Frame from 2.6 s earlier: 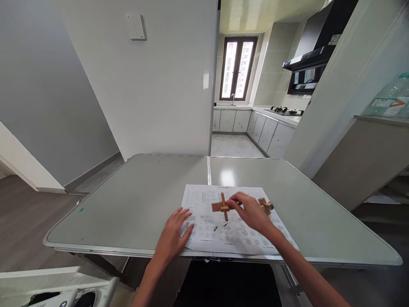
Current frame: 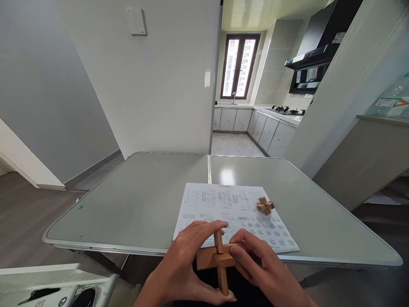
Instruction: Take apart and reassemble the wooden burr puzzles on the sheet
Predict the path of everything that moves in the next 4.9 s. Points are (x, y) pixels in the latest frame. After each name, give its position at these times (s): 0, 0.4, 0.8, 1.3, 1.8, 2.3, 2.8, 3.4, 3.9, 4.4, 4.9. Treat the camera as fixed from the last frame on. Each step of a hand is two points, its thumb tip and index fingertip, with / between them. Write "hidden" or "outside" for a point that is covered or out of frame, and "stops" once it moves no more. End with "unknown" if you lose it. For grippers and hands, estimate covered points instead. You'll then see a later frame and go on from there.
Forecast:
flat notched wooden puzzle piece: (213, 257) (213, 251) (225, 235) (216, 238) (218, 244) (220, 250) (220, 256) (217, 262) (219, 264) (217, 261) (214, 259)
left hand: (233, 300)/(229, 226) (230, 302)/(217, 217) (229, 265)/(216, 215) (227, 266)/(216, 212) (230, 270)/(221, 213) (240, 292)/(225, 220) (241, 295)/(229, 228) outside/(228, 232) (241, 304)/(227, 231) (228, 295)/(225, 231) (240, 300)/(227, 228)
right hand: (232, 244)/(234, 261) (235, 242)/(232, 255) (237, 243)/(236, 252) (223, 245)/(217, 241) (236, 239)/(235, 262) (237, 243)/(239, 264) (241, 251)/(236, 266) (237, 255)/(238, 276) (243, 256)/(235, 266) (238, 250)/(237, 270) (236, 250)/(224, 263)

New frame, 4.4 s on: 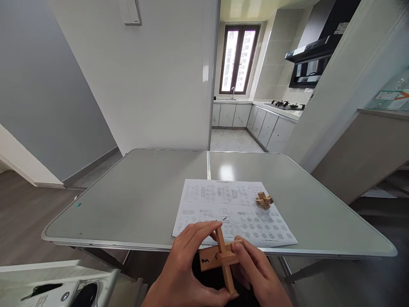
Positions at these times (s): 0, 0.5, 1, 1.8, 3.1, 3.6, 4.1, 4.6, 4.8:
flat notched wooden puzzle piece: (215, 257) (212, 255) (208, 238) (198, 204) (195, 192) stops
flat notched wooden puzzle piece: hidden hidden hidden (220, 201) (233, 211) (233, 217) (200, 194) (186, 186) (187, 186)
flat slotted wooden puzzle piece: hidden hidden hidden (228, 206) (229, 209) (239, 222) (252, 217) (208, 201) (202, 199)
left hand: (227, 288)/(223, 227) (238, 294)/(225, 224) (230, 264)/(221, 216) (202, 202)/(199, 196) (221, 200)/(216, 213) (224, 205)/(220, 219) (191, 191)/(190, 201) (180, 187)/(179, 187) (181, 189)/(179, 189)
right hand: (237, 245)/(235, 264) (235, 245)/(223, 258) (229, 227)/(217, 247) (234, 204)/(230, 216) (237, 209)/(225, 210) (244, 221)/(231, 211) (250, 211)/(242, 208) (204, 203)/(209, 190) (199, 200)/(204, 188)

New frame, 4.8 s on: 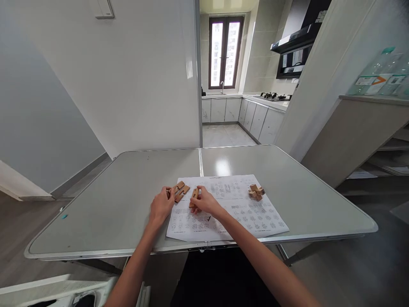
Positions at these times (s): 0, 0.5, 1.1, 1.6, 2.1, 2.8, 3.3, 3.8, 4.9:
flat slotted wooden puzzle piece: (194, 199) (187, 196) stops
light notched wooden puzzle block: (256, 193) (256, 193) (256, 193) (254, 191) (220, 229) (214, 245) (214, 238) (220, 210) (189, 201)
light notched wooden puzzle block: hidden hidden hidden hidden hidden hidden hidden (197, 216) (184, 213)
light notched wooden puzzle block: hidden hidden hidden hidden hidden hidden hidden (200, 228) (180, 217)
left hand: (173, 190)/(171, 191) (175, 193)/(172, 192) (181, 208)/(180, 207) (206, 221)/(207, 223) (228, 247)/(224, 215) (214, 248)/(226, 236) (200, 226)/(220, 234) (195, 217)/(198, 224) (183, 220)/(185, 212)
right hand: (191, 200)/(196, 187) (187, 202)/(191, 188) (268, 204)/(270, 202) (256, 191)/(258, 193) (230, 229)/(225, 230) (225, 243)/(215, 237) (222, 246)/(217, 245) (227, 219)/(222, 219) (190, 220)/(194, 225)

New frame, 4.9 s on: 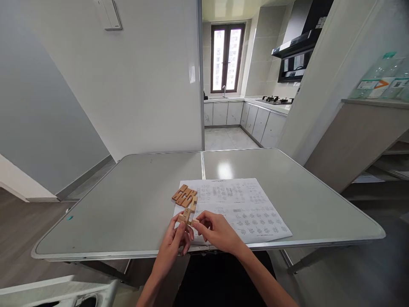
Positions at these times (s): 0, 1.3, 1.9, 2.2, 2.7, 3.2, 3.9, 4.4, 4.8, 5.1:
light notched wooden puzzle block: (187, 215) (196, 205) stops
light notched wooden puzzle block: (183, 219) (178, 212) stops
left hand: (186, 222)/(187, 214) (181, 218)/(170, 203) (167, 215)/(166, 211) (166, 215)/(165, 212) stops
right hand: (193, 222)/(197, 228) (205, 209)/(206, 213) (233, 207)/(234, 214) stops

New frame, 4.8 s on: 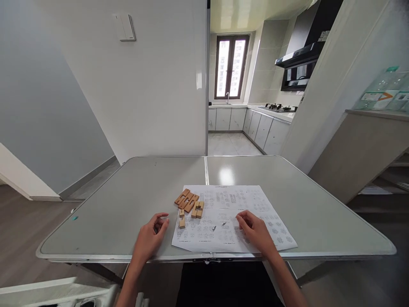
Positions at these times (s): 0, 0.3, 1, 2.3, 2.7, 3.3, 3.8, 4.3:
flat notched wooden puzzle piece: (182, 197) (182, 197) (182, 197) (182, 197) (182, 197) (182, 197) (182, 197) (187, 190)
left hand: (168, 219)/(168, 216) (168, 219)/(168, 216) (168, 219)/(168, 216) (169, 219)/(168, 216) (169, 219)/(168, 217) (173, 217)/(172, 214) (191, 206)/(185, 191) (194, 201)/(186, 189)

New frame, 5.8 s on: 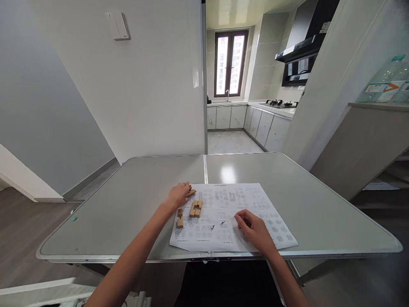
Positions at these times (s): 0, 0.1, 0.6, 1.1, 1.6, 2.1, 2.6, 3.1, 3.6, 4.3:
flat notched wooden puzzle piece: hidden hidden hidden hidden hidden hidden hidden (235, 218) (234, 209) (225, 212)
flat slotted wooden puzzle piece: (191, 193) (191, 190) (191, 192) (193, 191) (194, 188) (199, 186) (240, 211) (249, 210) (248, 210) (241, 212)
left hand: (189, 197)/(190, 191) (189, 196)/(190, 191) (184, 192)/(188, 191) (186, 193)/(190, 190) (187, 195)/(191, 188) (191, 195)/(197, 188) (230, 221)/(236, 219) (236, 215)/(236, 218) (236, 207)/(235, 211) (224, 219)/(229, 218)
right hand: (235, 215)/(236, 222) (236, 215)/(236, 222) (235, 215)/(236, 222) (235, 215)/(236, 223) (235, 215)/(236, 222) (235, 216)/(236, 222) (244, 209)/(242, 221) (256, 206)/(252, 214) (255, 206)/(251, 215) (240, 212)/(236, 212)

